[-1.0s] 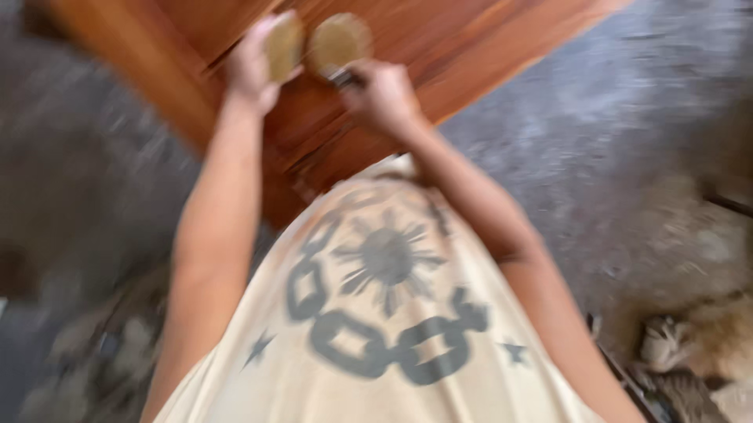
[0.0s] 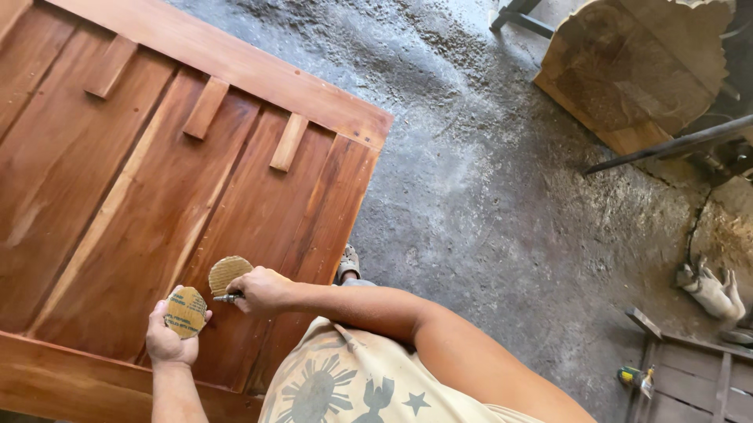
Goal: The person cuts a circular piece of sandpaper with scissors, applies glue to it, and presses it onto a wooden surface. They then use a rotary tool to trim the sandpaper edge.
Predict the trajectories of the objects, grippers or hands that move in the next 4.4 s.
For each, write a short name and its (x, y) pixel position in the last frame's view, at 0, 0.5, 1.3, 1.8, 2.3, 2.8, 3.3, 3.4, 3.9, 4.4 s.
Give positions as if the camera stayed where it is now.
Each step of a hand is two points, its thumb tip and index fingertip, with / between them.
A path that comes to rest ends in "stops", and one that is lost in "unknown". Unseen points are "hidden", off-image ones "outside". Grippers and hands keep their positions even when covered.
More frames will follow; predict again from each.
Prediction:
small metal cutting tool: (228, 297) (236, 294) (230, 300) (233, 295) (242, 290) (232, 300) (229, 299) (229, 299) (230, 296) (233, 294)
right hand: (238, 301)/(229, 294) (242, 298)/(235, 293) (240, 305)/(231, 299) (242, 300)/(233, 292) (249, 295)/(243, 290) (240, 305)/(233, 296) (236, 302)/(228, 294) (237, 302)/(227, 294) (239, 299)/(229, 293) (243, 296)/(232, 288)

